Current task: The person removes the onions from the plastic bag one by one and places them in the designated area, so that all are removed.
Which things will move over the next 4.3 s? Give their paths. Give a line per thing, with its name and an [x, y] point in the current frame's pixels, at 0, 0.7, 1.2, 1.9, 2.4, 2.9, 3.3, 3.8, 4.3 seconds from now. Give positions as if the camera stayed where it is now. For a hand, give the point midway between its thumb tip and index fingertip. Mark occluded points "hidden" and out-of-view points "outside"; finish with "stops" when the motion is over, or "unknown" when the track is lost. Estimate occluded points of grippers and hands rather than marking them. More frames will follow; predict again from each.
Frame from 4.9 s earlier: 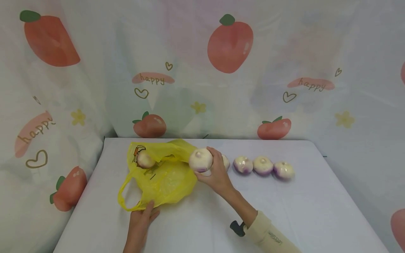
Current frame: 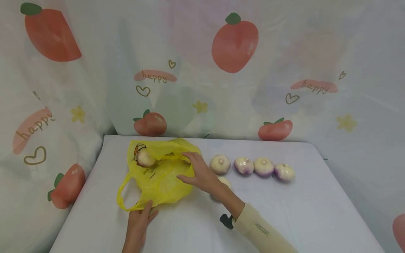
white and purple onion: [146, 157] [146, 157] [146, 157] [144, 157] [143, 157] [145, 158] [151, 165] [153, 167] [155, 165]
right hand: [187, 165] [168, 171] [162, 170] [155, 161] [151, 159] [153, 165] [156, 165] [161, 166] [166, 166]

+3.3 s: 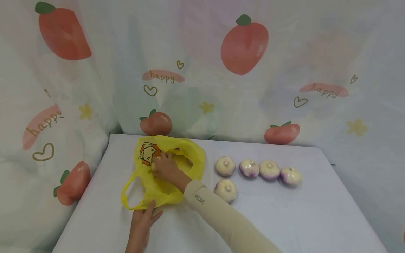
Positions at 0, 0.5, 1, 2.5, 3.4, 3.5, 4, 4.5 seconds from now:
white and purple onion: [156, 164] [158, 167] [161, 165] [182, 173] [214, 168] [219, 168] [237, 169] [249, 174]
right hand: [161, 165] [166, 167] [171, 166] [191, 173] [224, 170] [229, 170] [247, 172] [259, 176]

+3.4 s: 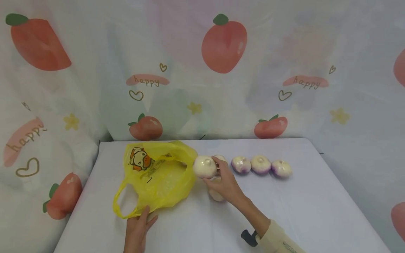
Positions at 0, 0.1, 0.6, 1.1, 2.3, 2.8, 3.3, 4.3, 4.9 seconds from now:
white and purple onion: [204, 167] [209, 167] [228, 167] [240, 170] [244, 183] [244, 185] [244, 185] hidden [244, 185]
right hand: [215, 168] [220, 168] [238, 168] [250, 171] [254, 183] [254, 185] [254, 185] [233, 164] [193, 163]

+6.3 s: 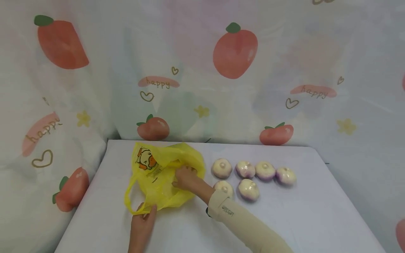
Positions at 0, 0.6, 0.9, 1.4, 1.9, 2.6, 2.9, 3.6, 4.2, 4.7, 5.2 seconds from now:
white and purple onion: hidden hidden hidden hidden hidden hidden hidden [182, 166] [176, 170] [174, 173] [179, 173]
right hand: [183, 180] [186, 168] [187, 163] [189, 162] [191, 162] [198, 157] [198, 158] [191, 164] [184, 171] [182, 172] [187, 173]

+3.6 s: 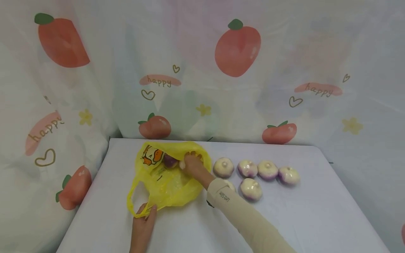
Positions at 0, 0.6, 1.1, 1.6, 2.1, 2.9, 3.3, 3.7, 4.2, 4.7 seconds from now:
white and purple onion: [184, 165] [177, 169] [175, 172] [180, 172] [190, 171] [211, 174] [229, 175] [246, 176] [269, 180] [277, 187]
right hand: [193, 163] [186, 170] [183, 171] [188, 172] [199, 172] [220, 175] [238, 178] [256, 179] [279, 182] [285, 186]

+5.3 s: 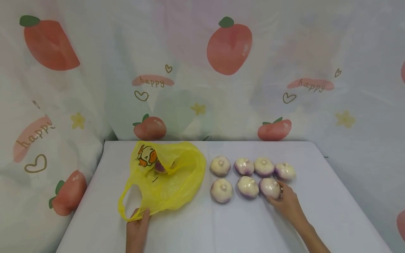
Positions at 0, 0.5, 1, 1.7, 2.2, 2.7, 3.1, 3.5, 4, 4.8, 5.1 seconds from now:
dark purple onion: [160, 167] [160, 167] [160, 167] [160, 167] [160, 167] [160, 167] [160, 167] [162, 168] [165, 169] [164, 172] [167, 173]
right hand: [278, 188] [280, 189] [275, 179] [226, 163] [187, 171] [171, 178] [165, 169] [165, 160] [171, 166] [170, 171] [173, 170]

